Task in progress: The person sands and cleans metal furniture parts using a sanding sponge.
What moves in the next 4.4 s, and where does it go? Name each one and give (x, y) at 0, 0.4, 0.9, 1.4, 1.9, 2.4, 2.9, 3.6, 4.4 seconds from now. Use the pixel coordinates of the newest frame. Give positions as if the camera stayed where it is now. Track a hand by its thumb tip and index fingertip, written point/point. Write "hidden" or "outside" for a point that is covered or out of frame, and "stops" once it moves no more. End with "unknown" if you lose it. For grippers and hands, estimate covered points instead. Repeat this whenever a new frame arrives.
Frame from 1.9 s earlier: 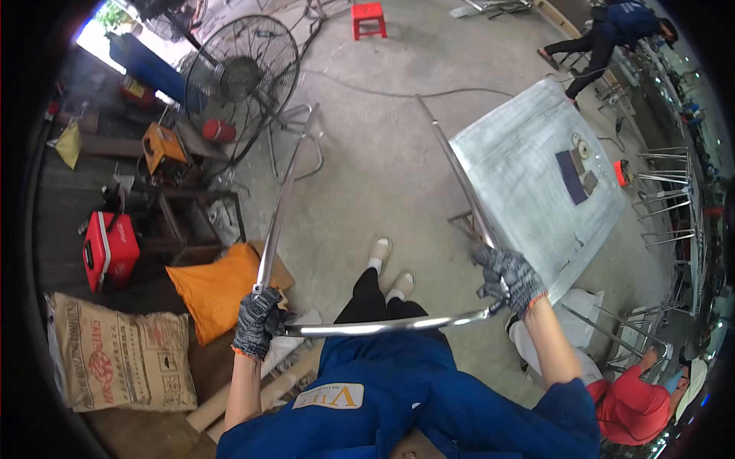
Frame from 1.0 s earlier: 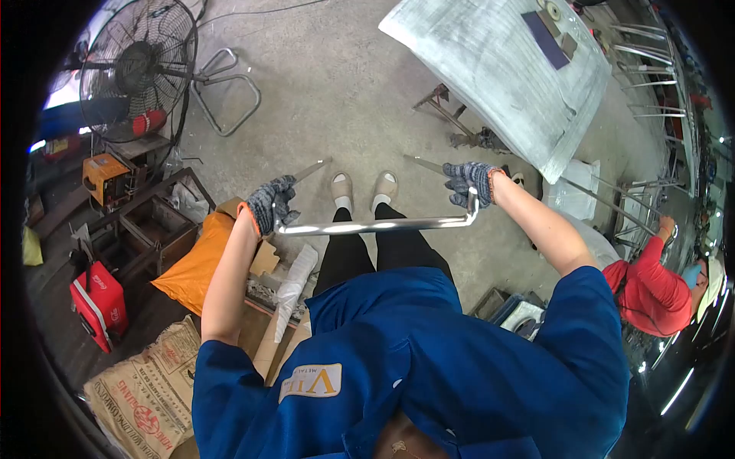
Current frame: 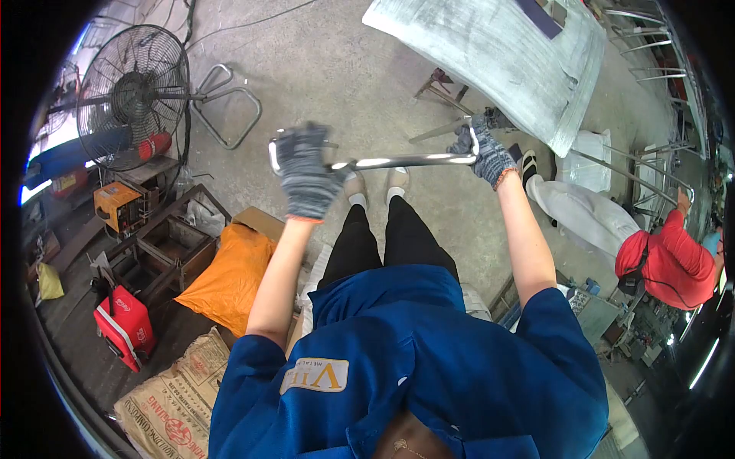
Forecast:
bent chrome tube frame: (377, 163) (377, 143) (379, 124) (388, 118) (402, 128) (374, 183) (377, 194) (374, 186) (375, 188)
small purple abrasive pad: hidden (516, 152) (516, 152) (516, 152) (513, 149) (513, 193) (482, 130) (465, 135) (467, 173)
left hand: (355, 160)/(325, 128) (400, 154)/(380, 144) (396, 138)/(378, 130) (392, 136)/(388, 119) (404, 78)/(397, 65) (377, 183)/(379, 171) (385, 194)/(380, 188) (384, 185)/(382, 182) (391, 190)/(382, 187)
right hand: (475, 117)/(457, 129) (491, 177)/(473, 172) (493, 263)/(487, 269) (528, 175)/(534, 173) (511, 152)/(514, 150) (511, 190)/(513, 174) (486, 135)/(476, 129) (473, 135)/(461, 133) (477, 176)/(469, 162)

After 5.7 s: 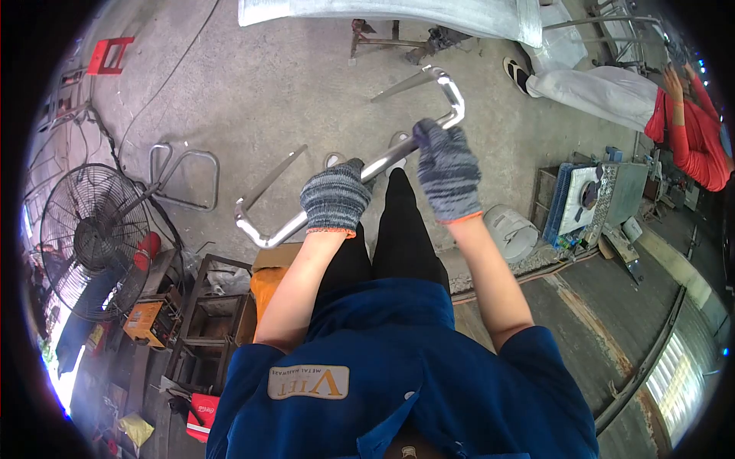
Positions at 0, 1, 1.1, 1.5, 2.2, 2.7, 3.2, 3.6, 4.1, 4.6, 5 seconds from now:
bent chrome tube frame: (359, 176) (361, 173) (363, 176) (361, 171) (353, 166) (345, 152) (346, 155) (344, 151) (343, 150) (338, 148) (343, 156)
small purple abrasive pad: (421, 137) (441, 73) (435, 68) (435, 66) (463, 107) (379, 210) (404, 126) (365, 140) (416, 105) (362, 142) (395, 122)
left hand: (366, 178)/(357, 171) (362, 177)/(353, 173) (362, 178)/(355, 176) (359, 175)/(353, 173) (357, 171)/(348, 168) (343, 155)/(336, 153) (355, 154)/(336, 157) (353, 154)/(336, 151) (354, 154)/(334, 155) (350, 153)/(329, 153) (356, 156)/(337, 156)
right hand: (421, 135)/(424, 125) (447, 72)/(431, 69) (436, 65)/(423, 65) (438, 69)/(424, 69) (463, 107)/(446, 92) (381, 196)/(373, 180) (404, 134)/(406, 115) (379, 154)/(381, 129) (425, 119)/(432, 98) (379, 150)/(381, 129) (399, 131)/(403, 114)

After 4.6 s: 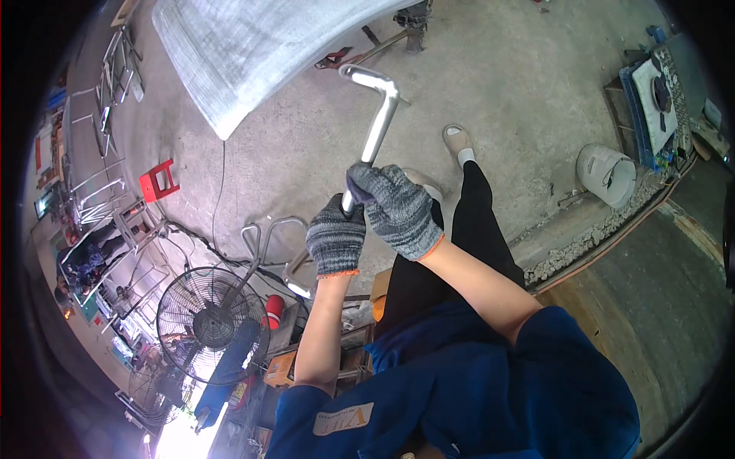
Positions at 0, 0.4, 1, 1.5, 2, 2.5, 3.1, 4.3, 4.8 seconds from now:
bent chrome tube frame: (349, 197) (356, 203) (375, 201) (357, 195) (340, 199) (346, 190) stops
small purple abrasive pad: (357, 187) (371, 153) (378, 171) (501, 110) outside outside outside outside outside
left hand: (360, 197)/(345, 204) (365, 198)/(353, 204) (376, 205)/(367, 203) (362, 195)/(354, 199) (343, 197)/(339, 202) (346, 193)/(344, 194) stops
right hand: (374, 188)/(360, 171) (378, 162)/(369, 146) (384, 176)/(379, 158) (504, 108)/(502, 74) outside outside outside outside unknown

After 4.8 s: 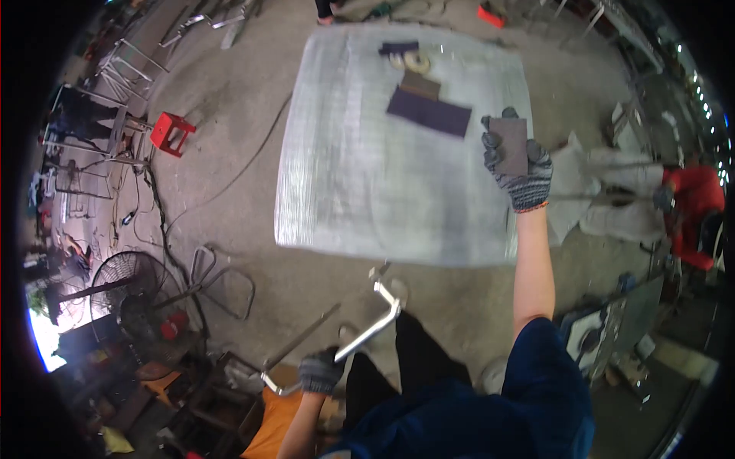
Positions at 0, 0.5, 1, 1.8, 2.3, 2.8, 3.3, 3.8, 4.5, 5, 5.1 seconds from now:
bent chrome tube frame: (341, 355) (334, 349) (337, 356) (339, 363) (347, 366) (351, 363) (351, 368) (364, 370) (350, 389) stops
brown sanding sponge: (508, 146) (403, 351) (359, 339) (380, 329) (350, 361) (369, 351) (386, 336) (350, 377) (364, 379) (355, 387) (387, 365)
left hand: (343, 355)/(338, 351) (339, 360)/(331, 343) (332, 367)/(330, 350) (334, 374)/(332, 357) (344, 376)/(341, 364) (342, 374)/(341, 363) (344, 379)/(341, 364) (339, 396)/(335, 378) (337, 405)/(335, 389) stops
right hand: (538, 143)/(507, 111) (418, 333)/(405, 324) (381, 323)/(371, 320) (368, 338)/(364, 336) (358, 351)/(363, 346) (378, 335)/(372, 333) (390, 322)/(385, 325) (356, 372)/(365, 369) (372, 363)/(376, 359) (366, 364)/(375, 364) (399, 351)/(395, 347)

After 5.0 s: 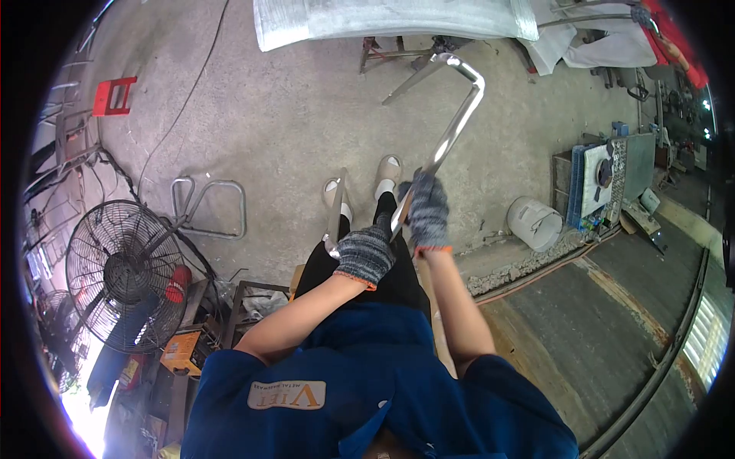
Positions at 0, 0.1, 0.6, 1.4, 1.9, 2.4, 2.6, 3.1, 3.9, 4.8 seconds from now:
bent chrome tube frame: (405, 207) (405, 211) (411, 182) (413, 170) (416, 155) (411, 162) (420, 167) (428, 176) (417, 172) (421, 173)
brown sanding sponge: (407, 205) (442, 147) (467, 226) (415, 202) (395, 186) (486, 44) (444, 30) (425, 56) (446, 59) (475, 80)
left hand: (392, 241)/(380, 222) (393, 240)/(382, 221) (421, 194)/(406, 165) (437, 203)/(413, 163) (428, 183)/(418, 165) (438, 128)/(424, 125) (448, 133)/(434, 134) (455, 138)/(445, 140) (444, 136)/(436, 134) (449, 136)/(441, 135)
right hand: (412, 164)/(420, 167) (452, 122)/(442, 127) (475, 204)/(482, 192) (411, 227)/(412, 189) (405, 194)/(390, 153) (493, 56)/(478, 31) (454, 36)/(434, 23) (430, 55)/(417, 57) (453, 55)/(434, 56) (485, 76)/(468, 77)

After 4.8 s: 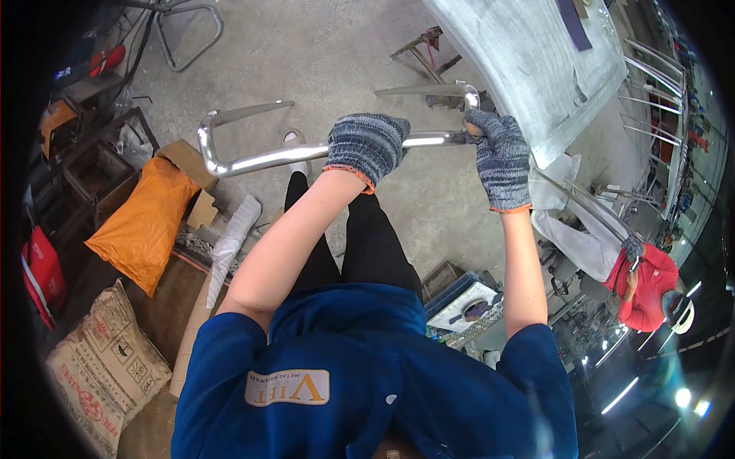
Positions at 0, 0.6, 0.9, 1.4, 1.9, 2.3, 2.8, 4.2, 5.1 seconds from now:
brown sanding sponge: (473, 127) (467, 141) (420, 142) (411, 137) (425, 137) (465, 136) (472, 104) (463, 143) (457, 142)
left hand: (399, 144)/(393, 137) (398, 148)/(392, 140) (398, 150)/(391, 140) (360, 151)/(352, 139) (359, 152)/(351, 139) (359, 151)/(350, 142) (364, 161)/(351, 155) (362, 148)/(353, 139) (358, 149)/(349, 140)
right hand: (484, 134)/(472, 118) (464, 142)/(472, 131) (420, 141)/(431, 133) (408, 140)/(421, 131) (420, 138)/(434, 131) (464, 136)/(474, 127) (471, 104)/(467, 91) (449, 143)/(460, 131) (454, 141)/(462, 133)

